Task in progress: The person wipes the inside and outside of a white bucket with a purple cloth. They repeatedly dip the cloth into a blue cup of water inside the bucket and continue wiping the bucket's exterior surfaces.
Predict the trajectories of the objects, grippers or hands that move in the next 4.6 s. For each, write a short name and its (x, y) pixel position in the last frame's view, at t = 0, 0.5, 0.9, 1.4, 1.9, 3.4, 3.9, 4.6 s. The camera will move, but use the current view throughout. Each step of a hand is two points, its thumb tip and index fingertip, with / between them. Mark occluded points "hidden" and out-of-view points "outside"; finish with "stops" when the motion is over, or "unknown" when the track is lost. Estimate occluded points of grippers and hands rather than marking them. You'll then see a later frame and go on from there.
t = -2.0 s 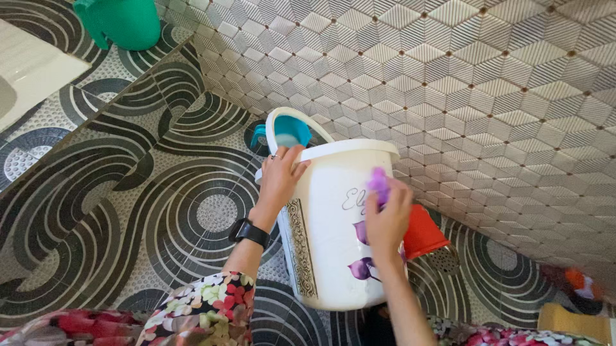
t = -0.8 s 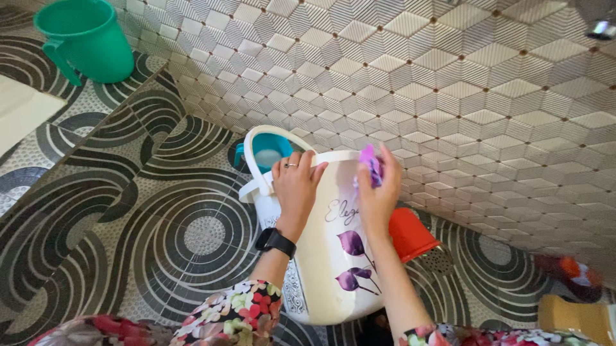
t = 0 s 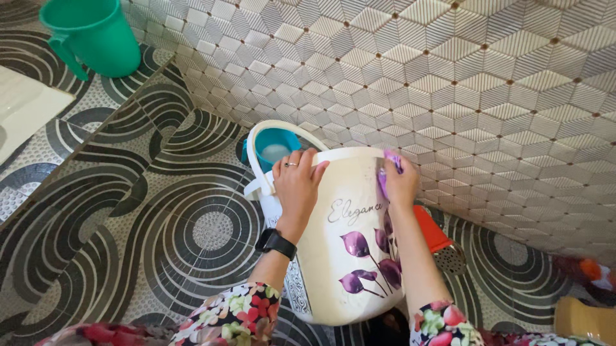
purple cloth: (389, 170) (370, 167) (373, 166) (369, 164) (356, 161) (377, 172) (361, 171) (366, 198)
left hand: (327, 163)/(314, 153) (329, 166)/(312, 153) (326, 169)/(313, 155) (330, 175)/(314, 155) (330, 174)/(314, 154) (322, 167)/(315, 153) (310, 156)/(319, 147) (327, 172)/(312, 153)
right hand: (383, 156)/(386, 150) (364, 163)/(369, 148) (366, 162)/(370, 145) (360, 163)/(364, 143) (349, 166)/(350, 148) (369, 165)/(381, 157) (357, 164)/(366, 158) (363, 199)/(368, 191)

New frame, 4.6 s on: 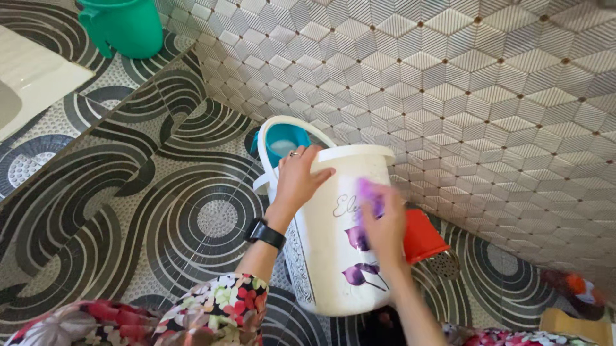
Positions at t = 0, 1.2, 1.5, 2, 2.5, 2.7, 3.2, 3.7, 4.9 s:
white bucket with purple flowers: (335, 229) (334, 225) (336, 227) (323, 231) (320, 235) (320, 233) (318, 233) (322, 234) (325, 234)
purple cloth: (369, 197) (319, 234) (355, 206) (352, 176) (355, 175) (368, 175) (359, 174) (321, 197) (351, 161)
left hand: (333, 169)/(320, 150) (322, 160)/(317, 149) (343, 166)/(338, 143) (331, 145)/(316, 160) (321, 148)/(309, 162) (321, 148)/(309, 162) (319, 148)/(306, 163) (319, 149)/(309, 161) (309, 168)/(312, 152)
right hand: (366, 198)/(371, 190) (325, 245)/(323, 236) (352, 211)/(358, 194) (351, 173)/(359, 166) (359, 171)/(367, 167) (371, 166)/(373, 165) (359, 169)/(367, 167) (320, 206)/(327, 194) (354, 156)/(355, 139)

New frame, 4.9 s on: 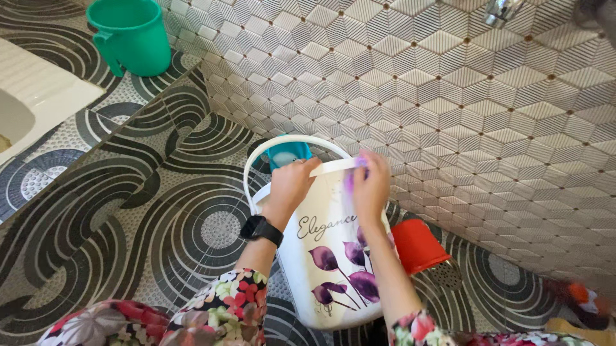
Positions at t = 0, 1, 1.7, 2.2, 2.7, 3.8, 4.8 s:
purple cloth: (357, 172) (373, 178) (361, 179) (351, 178) (362, 176) (353, 181) (357, 183)
right hand: (360, 167)/(361, 151) (374, 171)/(379, 155) (361, 177)/(366, 159) (349, 177)/(355, 162) (364, 173)/(368, 157) (353, 180)/(356, 167) (355, 182)/(359, 162)

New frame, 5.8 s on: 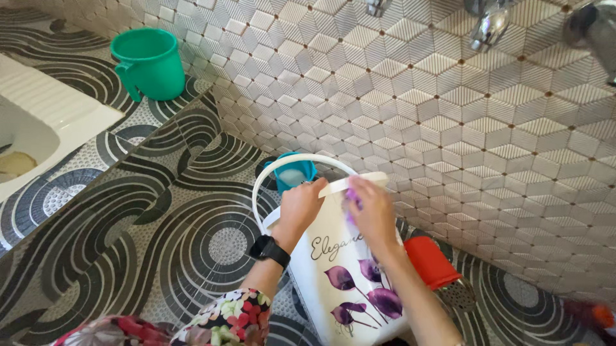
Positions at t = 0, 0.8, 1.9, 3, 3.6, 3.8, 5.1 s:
white bucket with purple flowers: (344, 258) (341, 258) (343, 258) (334, 249) (334, 250) (334, 247) (351, 253)
purple cloth: (351, 201) (386, 207) (353, 216) (366, 235) (379, 221) (369, 199) (361, 217)
left hand: (324, 196)/(323, 185) (319, 196)/(319, 185) (320, 196)/(320, 183) (349, 209)/(354, 186) (354, 208)/(354, 183) (356, 209)/(354, 181) (328, 193)/(321, 183)
right hand: (351, 199)/(355, 181) (387, 197)/(394, 194) (353, 229)/(348, 214) (366, 246)/(368, 224) (377, 221)/(387, 208) (372, 196)/(377, 189) (357, 219)/(361, 202)

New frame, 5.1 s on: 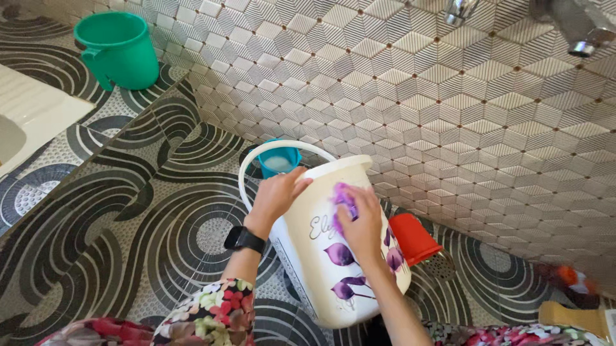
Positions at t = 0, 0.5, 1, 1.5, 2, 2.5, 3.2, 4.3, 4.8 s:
purple cloth: (344, 204) (366, 191) (365, 200) (376, 197) (368, 190) (389, 217) (328, 266) (349, 214) (349, 170)
left hand: (310, 181)/(303, 172) (341, 167)/(335, 170) (339, 179)/(338, 155) (309, 175)/(299, 190) (325, 172)/(315, 189) (345, 186)/(321, 151) (337, 184)/(354, 159) (326, 181)/(334, 154) (327, 185)/(327, 158)
right hand: (340, 206)/(343, 189) (366, 188)/(372, 177) (364, 201)/(371, 185) (375, 195)/(382, 182) (368, 186)/(376, 175) (389, 213)/(399, 205) (337, 284)/(325, 275) (351, 226)/(352, 209) (351, 176)/(347, 157)

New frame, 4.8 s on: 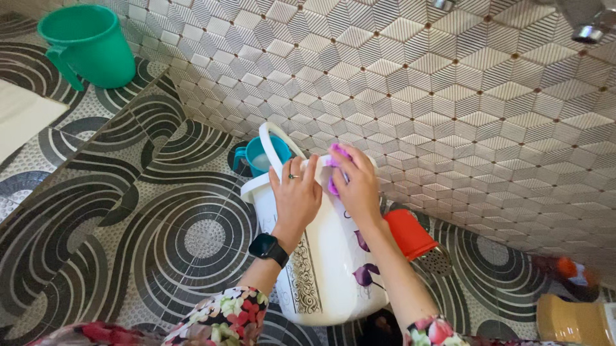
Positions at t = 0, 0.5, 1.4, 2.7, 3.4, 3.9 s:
purple cloth: (337, 167) (324, 168) (336, 161) (320, 210) (303, 166) (292, 178)
left hand: (315, 183)/(314, 155) (316, 185)/(310, 157) (340, 167)/(323, 158) (329, 228)/(321, 203) (309, 158)/(297, 144) (291, 177)/(286, 163)
right hand: (340, 174)/(335, 154) (326, 177)/(322, 158) (339, 169)/(343, 163) stops

